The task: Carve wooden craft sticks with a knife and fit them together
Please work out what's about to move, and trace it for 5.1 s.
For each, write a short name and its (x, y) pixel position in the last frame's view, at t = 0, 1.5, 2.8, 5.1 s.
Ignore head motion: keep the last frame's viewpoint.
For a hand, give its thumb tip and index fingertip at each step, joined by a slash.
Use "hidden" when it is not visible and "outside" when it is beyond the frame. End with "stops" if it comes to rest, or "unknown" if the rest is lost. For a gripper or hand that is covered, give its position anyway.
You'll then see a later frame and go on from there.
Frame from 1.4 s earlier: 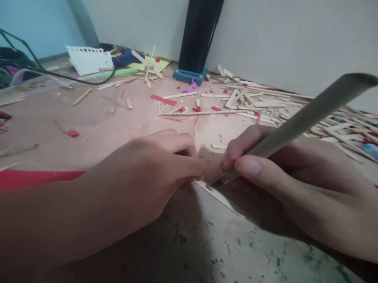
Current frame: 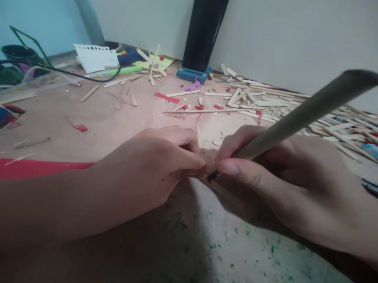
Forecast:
carving knife with olive-green handle: (295, 122) (270, 131) (269, 134) hidden
left hand: (180, 159)/(197, 183) (185, 160)/(193, 185) (190, 158)/(200, 180) (194, 181)/(194, 205)
right hand: (209, 174)/(217, 174) (216, 149)/(220, 174) (213, 149)/(215, 172) unknown

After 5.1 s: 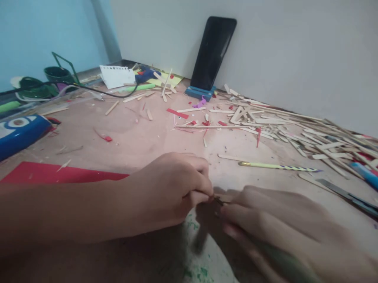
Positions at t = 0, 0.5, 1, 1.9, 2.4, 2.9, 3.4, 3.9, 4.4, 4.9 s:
carving knife with olive-green handle: hidden hidden hidden (269, 164) (281, 173) (279, 172) (291, 183) (286, 185) stops
notched wooden craft stick: (223, 198) (228, 199) (224, 201) (217, 197) (216, 197) (217, 198) (215, 201) stops
left hand: (202, 189)/(202, 210) (209, 192)/(205, 209) (202, 188)/(206, 207) (197, 183)/(206, 204) (199, 186)/(206, 204) (197, 180)/(204, 202) (194, 182)/(199, 207) (198, 182)/(201, 203) stops

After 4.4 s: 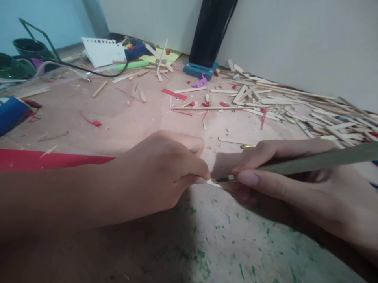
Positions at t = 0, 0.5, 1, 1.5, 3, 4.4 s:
carving knife with olive-green handle: (301, 164) (299, 165) (308, 167) (327, 167) hidden (315, 204)
notched wooden craft stick: (216, 184) (215, 184) (218, 184) (221, 181) (211, 192) (211, 191)
left hand: (197, 166)/(202, 187) (199, 167)/(203, 186) (196, 166)/(208, 184) (199, 167)/(205, 184) (226, 210)/(220, 173) (228, 217)/(217, 174)
right hand: (232, 173)/(239, 183) (222, 175)/(230, 182) (221, 172)/(242, 187) (238, 157)/(253, 184) unknown

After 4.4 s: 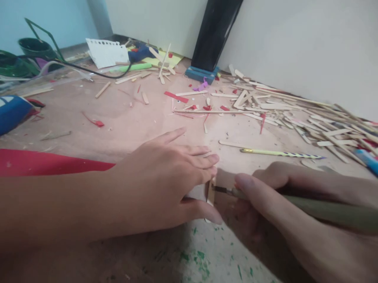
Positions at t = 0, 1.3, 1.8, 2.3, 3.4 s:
carving knife with olive-green handle: (310, 208) (307, 214) (320, 191) (321, 185) (308, 199)
left hand: (227, 219)/(217, 176) (226, 217)/(217, 175) (236, 217)/(215, 179) (228, 217)/(214, 179) (229, 215)/(216, 177)
right hand: (223, 177)/(247, 206) (227, 175)/(247, 210) (229, 163)/(251, 201) (228, 170)/(258, 206) (224, 173)/(250, 211)

